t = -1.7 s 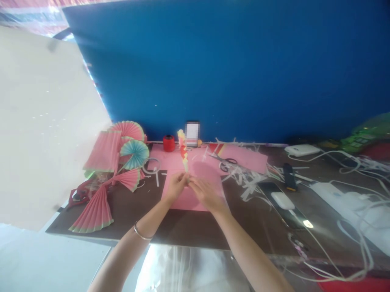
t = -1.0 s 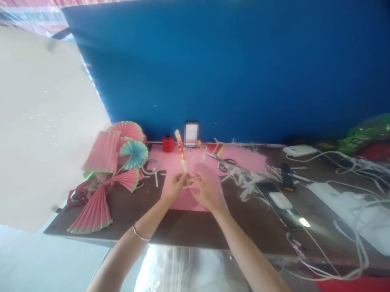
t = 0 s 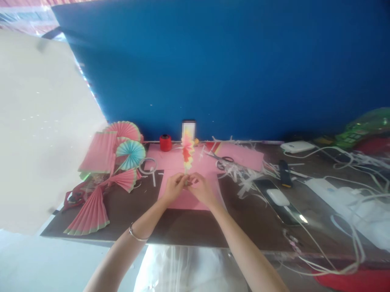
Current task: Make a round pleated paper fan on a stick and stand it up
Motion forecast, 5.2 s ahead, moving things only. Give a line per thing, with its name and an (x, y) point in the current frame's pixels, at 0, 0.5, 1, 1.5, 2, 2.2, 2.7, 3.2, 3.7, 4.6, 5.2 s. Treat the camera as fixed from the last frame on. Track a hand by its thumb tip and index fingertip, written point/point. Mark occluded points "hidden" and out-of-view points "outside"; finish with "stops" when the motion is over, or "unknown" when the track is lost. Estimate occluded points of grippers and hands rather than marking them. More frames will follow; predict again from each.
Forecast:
round pink, red and yellow pleated fan on a stick: (188, 151) (172, 146) (171, 147) (163, 150) stops
left hand: (188, 176)/(190, 180) (183, 172)/(186, 172) stops

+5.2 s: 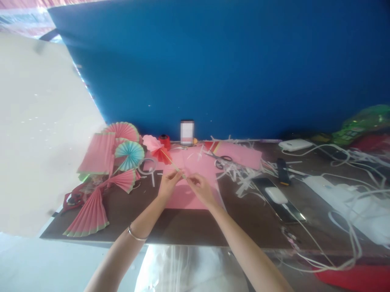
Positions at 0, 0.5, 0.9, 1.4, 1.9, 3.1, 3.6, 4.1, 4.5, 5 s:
round pink, red and yellow pleated fan on a stick: (158, 150) (163, 151) (168, 152) (164, 151) (164, 142) (180, 146) (135, 138) (161, 112) (169, 118) (148, 123)
left hand: (181, 172)/(183, 171) (180, 171)/(182, 170) (181, 176)/(184, 178) (174, 180)/(170, 185) (179, 171)/(179, 174) (170, 164)/(173, 170) (157, 149)/(157, 151) (166, 129)/(165, 130) (165, 135)/(165, 136) (165, 136)/(164, 136)
right hand: (187, 179)/(186, 180) (187, 179)/(184, 181) (182, 186)/(183, 189) (181, 198)/(177, 195) (198, 176)/(192, 180) (211, 179)/(204, 177) (197, 188)/(193, 190) (201, 189)/(198, 192) stops

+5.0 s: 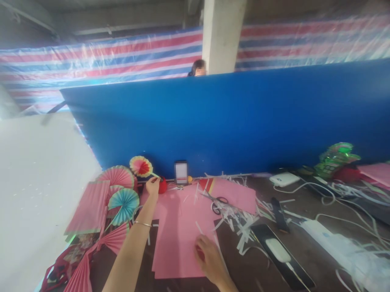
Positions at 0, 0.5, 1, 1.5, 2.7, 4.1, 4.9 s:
round pink, red and yellow pleated fan on a stick: (142, 167) (156, 163) (157, 165) (153, 171) (163, 167) (158, 165) (155, 165)
left hand: (159, 178)/(158, 178) (159, 176)/(158, 176) (161, 178)/(159, 177) (162, 177)/(160, 178) (165, 178)/(162, 178) (158, 174)/(147, 169) (154, 175)/(155, 174)

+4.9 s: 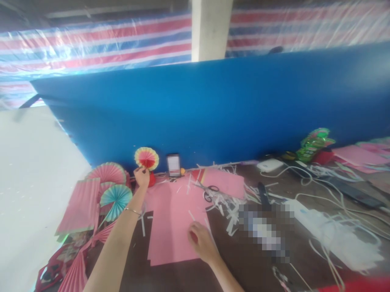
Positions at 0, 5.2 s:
round pink, red and yellow pleated fan on a stick: (146, 160) (140, 164)
left hand: (146, 169)/(147, 169) (174, 226)/(174, 217)
right hand: (190, 232)/(190, 237) (225, 193)/(221, 190)

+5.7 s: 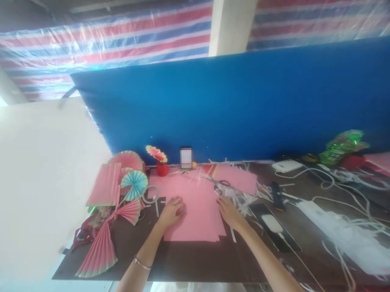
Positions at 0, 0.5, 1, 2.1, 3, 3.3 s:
pink paper sheet: (193, 208) (193, 208) (193, 208) (173, 191) (190, 206) (190, 206)
left hand: (184, 212)/(186, 205) (190, 233)/(191, 217) (189, 230)/(190, 218) (158, 204)/(162, 204) (180, 211)/(183, 208) (171, 196)/(175, 195)
right hand: (219, 206)/(213, 202) (221, 222)/(216, 218) (221, 230)/(217, 221) (227, 227)/(224, 218) (231, 226)/(227, 216) (232, 227)/(228, 217)

